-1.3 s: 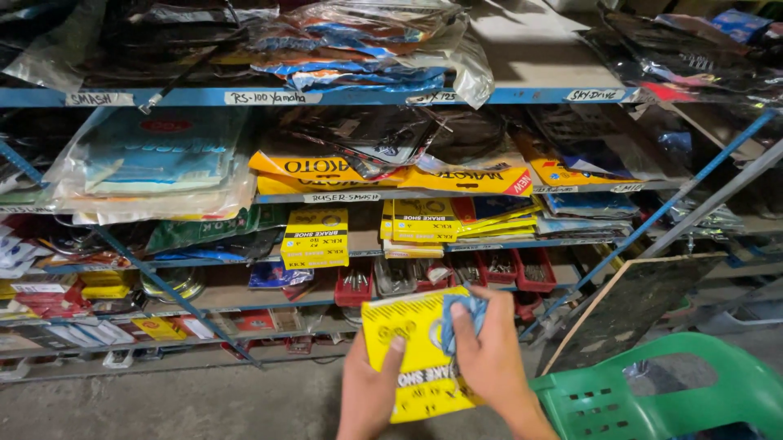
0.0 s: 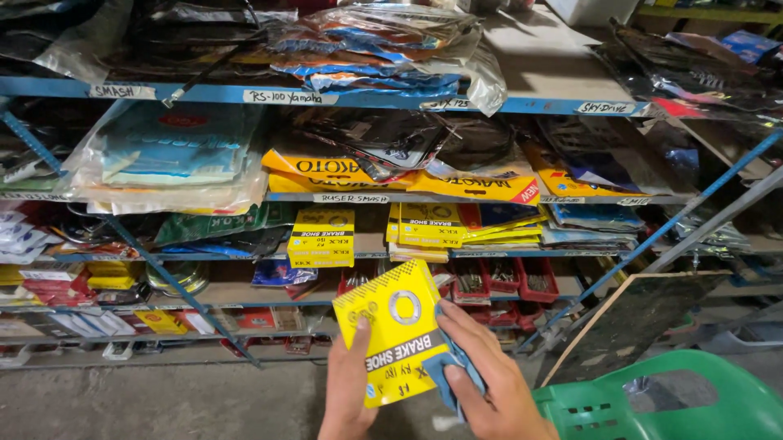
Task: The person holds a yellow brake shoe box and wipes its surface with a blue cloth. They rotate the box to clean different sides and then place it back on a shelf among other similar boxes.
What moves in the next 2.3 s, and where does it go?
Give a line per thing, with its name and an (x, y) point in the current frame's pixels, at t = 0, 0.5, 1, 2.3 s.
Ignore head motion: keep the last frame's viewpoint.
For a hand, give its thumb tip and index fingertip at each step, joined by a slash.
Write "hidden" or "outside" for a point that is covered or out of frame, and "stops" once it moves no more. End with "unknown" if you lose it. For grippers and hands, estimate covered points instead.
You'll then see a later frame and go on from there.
yellow brake shoe box: (394, 332) (413, 350) (418, 350) (585, 322)
blue cloth: (455, 373) (460, 369) (458, 361) (602, 359)
left hand: (363, 325)/(376, 326) (379, 338)/(399, 342) (385, 337)/(404, 341) (538, 321)/(553, 301)
right hand: (450, 367)/(440, 320) (449, 354)/(425, 324) (449, 354)/(432, 344) (608, 354)/(621, 316)

